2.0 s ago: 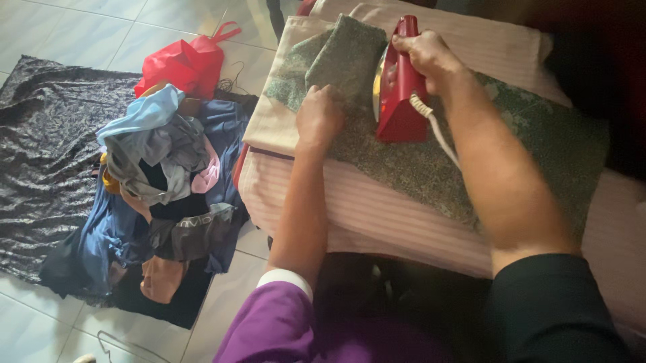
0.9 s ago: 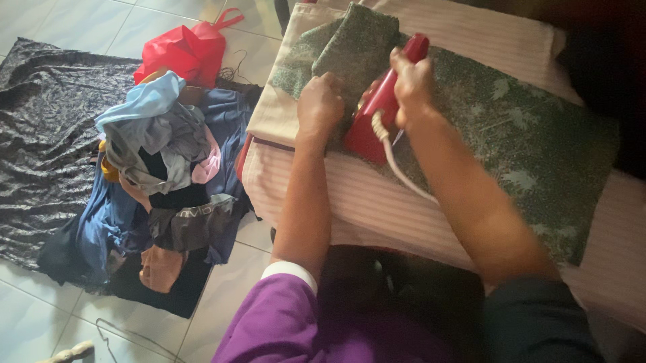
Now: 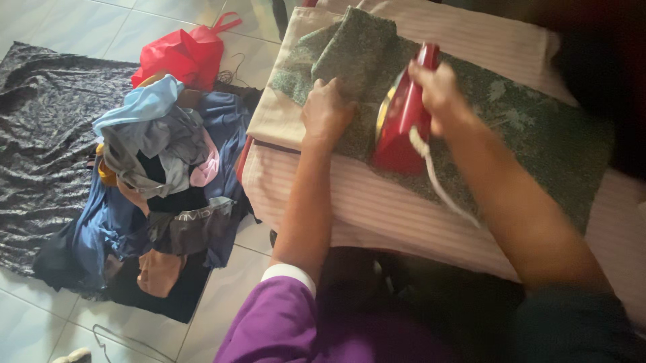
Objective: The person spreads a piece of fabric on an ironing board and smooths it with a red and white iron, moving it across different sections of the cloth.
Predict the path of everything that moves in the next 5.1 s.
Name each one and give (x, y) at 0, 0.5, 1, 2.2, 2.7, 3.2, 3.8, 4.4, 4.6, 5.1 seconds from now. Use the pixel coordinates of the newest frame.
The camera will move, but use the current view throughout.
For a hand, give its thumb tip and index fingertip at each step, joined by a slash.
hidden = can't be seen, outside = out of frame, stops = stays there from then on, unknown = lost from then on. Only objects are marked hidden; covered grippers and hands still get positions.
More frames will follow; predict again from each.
red clothes iron: (405, 114) (435, 104) (480, 131) (512, 104) (552, 129) (528, 109) (507, 121) (479, 110) (469, 116) (440, 70)
green patterned fabric: (439, 136) (446, 154) (442, 134) (442, 134) (442, 134) (442, 134) (442, 134) (442, 134) (438, 141) (443, 132)
left hand: (354, 104)/(341, 86) (387, 105)/(380, 98) (391, 122)/(388, 109) (393, 131)/(385, 113) (395, 135)/(387, 117) (422, 152)/(425, 122) (415, 158)/(417, 128) (370, 100)/(363, 83) (350, 97)/(349, 78) (336, 98)/(319, 67)
right hand: (413, 65)/(411, 72) (445, 57)/(453, 64) (478, 97)/(478, 99) (509, 74)/(526, 58) (548, 97)/(571, 84) (528, 67)/(552, 62) (498, 85)/(520, 81) (465, 81)/(487, 68) (457, 85)/(475, 68) (428, 30)/(451, 20)

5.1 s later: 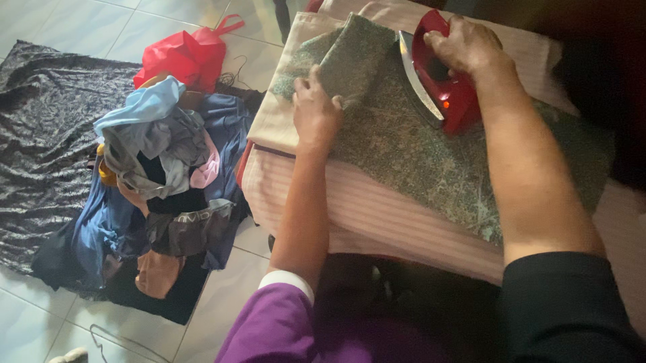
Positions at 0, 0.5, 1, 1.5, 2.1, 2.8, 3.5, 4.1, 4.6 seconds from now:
red clothes iron: (439, 75) (438, 140) (419, 148) (440, 126) (445, 128) (442, 83) (440, 89) (472, 133) (472, 95)
green patterned fabric: (439, 136) (441, 92) (443, 89) (436, 145) stops
left hand: (336, 100)/(320, 70) (332, 82)/(323, 80) (329, 82)/(318, 76) (356, 95)/(329, 44) (352, 101)/(341, 70) (348, 104)/(339, 73) (371, 116)/(362, 85) (403, 128)/(402, 99) (403, 133)/(404, 106)
right hand: (427, 36)/(450, 25) (420, 128)/(427, 116) (400, 142)/(410, 126) (420, 96)/(440, 91) (427, 90)/(455, 86) (427, 39)/(453, 47) (426, 46)/(450, 65) (468, 91)/(498, 76) (469, 54)/(490, 45)

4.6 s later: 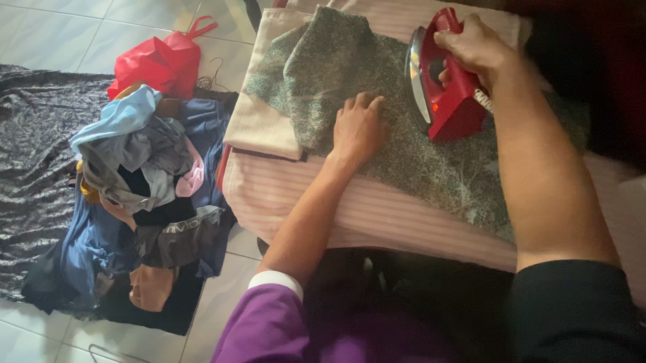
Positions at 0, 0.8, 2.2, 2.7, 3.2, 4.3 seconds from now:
red clothes iron: (445, 79) (500, 124) (495, 131) (525, 154) (538, 168) (576, 195)
left hand: (381, 123)/(380, 96) (411, 145)/(416, 119) (433, 162)/(437, 125) (433, 164)/(444, 132) (436, 167)/(443, 133) (461, 192)/(478, 154)
right hand: (437, 37)/(458, 27) (503, 81)/(512, 79) (508, 85)/(519, 84) (547, 108)/(556, 113) (565, 124)/(570, 132) (604, 150)/(608, 155)

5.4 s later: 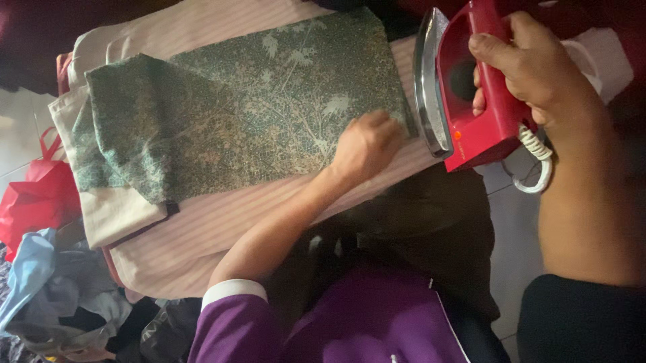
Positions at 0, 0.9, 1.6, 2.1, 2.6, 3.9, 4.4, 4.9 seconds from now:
red clothes iron: (472, 91) (404, 106) (408, 108) (393, 82) (392, 82) (364, 110) (345, 92) (377, 113)
green patterned fabric: (247, 116) (236, 119) (231, 117) (232, 116) (230, 118) (224, 124) (225, 126) (264, 113)
left hand: (398, 136)/(396, 131) (230, 46)/(239, 49) (318, 55)/(278, 42) (320, 81)/(289, 57) (298, 65)/(275, 38) (279, 85)/(257, 70) (245, 66)/(231, 47) (251, 87)/(243, 80)
right hand: (476, 40)/(479, 38) (394, 63)/(401, 63) (398, 65)/(400, 65) (387, 35)/(396, 34) (383, 34)/(388, 36) (347, 69)/(350, 73) (321, 48)/(327, 52) (351, 85)/(352, 84)

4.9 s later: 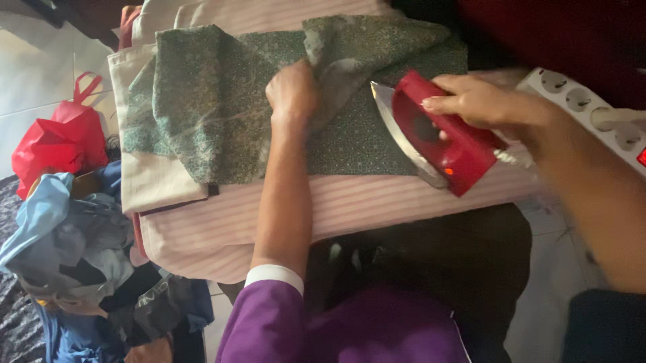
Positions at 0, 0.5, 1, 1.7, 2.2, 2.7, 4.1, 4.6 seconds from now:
red clothes iron: (439, 134) (406, 80) (423, 136) (368, 81) (383, 120) (355, 88) (342, 120) (302, 85)
green patterned fabric: (313, 106) (311, 109) (300, 105) (293, 102) (304, 103) (296, 102) (297, 72) (318, 135)
left hand: (310, 78)/(302, 69) (300, 59)/(280, 38) (287, 79)/(279, 72) (272, 46)/outside (252, 32)/(247, 3) (243, 72)/(218, 27) (215, 72)/(214, 63) (208, 58)/(204, 41)
right hand: (422, 101)/(419, 99) (397, 39)/(416, 33) (411, 111)/(424, 96) (346, 47)/(367, 39) (363, 92)/(381, 79) (332, 58)/(352, 47) (318, 91)/(337, 79) (269, 54)/(287, 42)

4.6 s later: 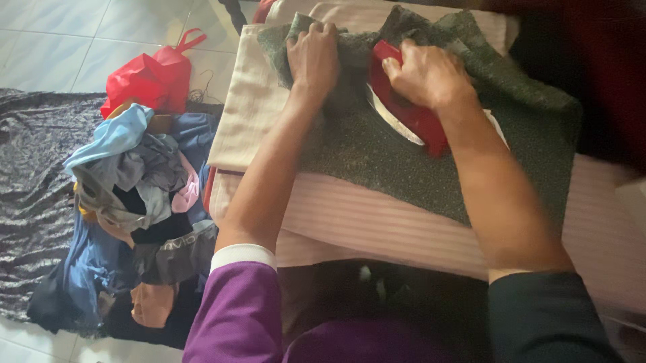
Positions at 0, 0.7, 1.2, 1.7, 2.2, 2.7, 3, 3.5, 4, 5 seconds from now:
red clothes iron: (406, 99) (395, 102) (392, 122) (389, 105) (414, 155) (382, 157) (392, 162) (401, 168) (399, 163) (417, 147)
green patterned fabric: (414, 151) (402, 151) (417, 71) (402, 105) stops
left hand: (325, 47)/(328, 30) (322, 54)/(318, 19) (321, 88)/(320, 57) (319, 89)/(319, 56) (319, 86)/(320, 55) (319, 87)/(321, 56) (318, 86)/(319, 55) stops
right hand: (390, 60)/(408, 54) (377, 64)/(397, 59) (379, 91)/(395, 90) (378, 66)/(398, 61) (401, 130)/(416, 123) (368, 147)/(385, 132) (387, 148)/(402, 137) (396, 157)/(407, 143) (392, 147)/(406, 139) (404, 121)/(419, 114)

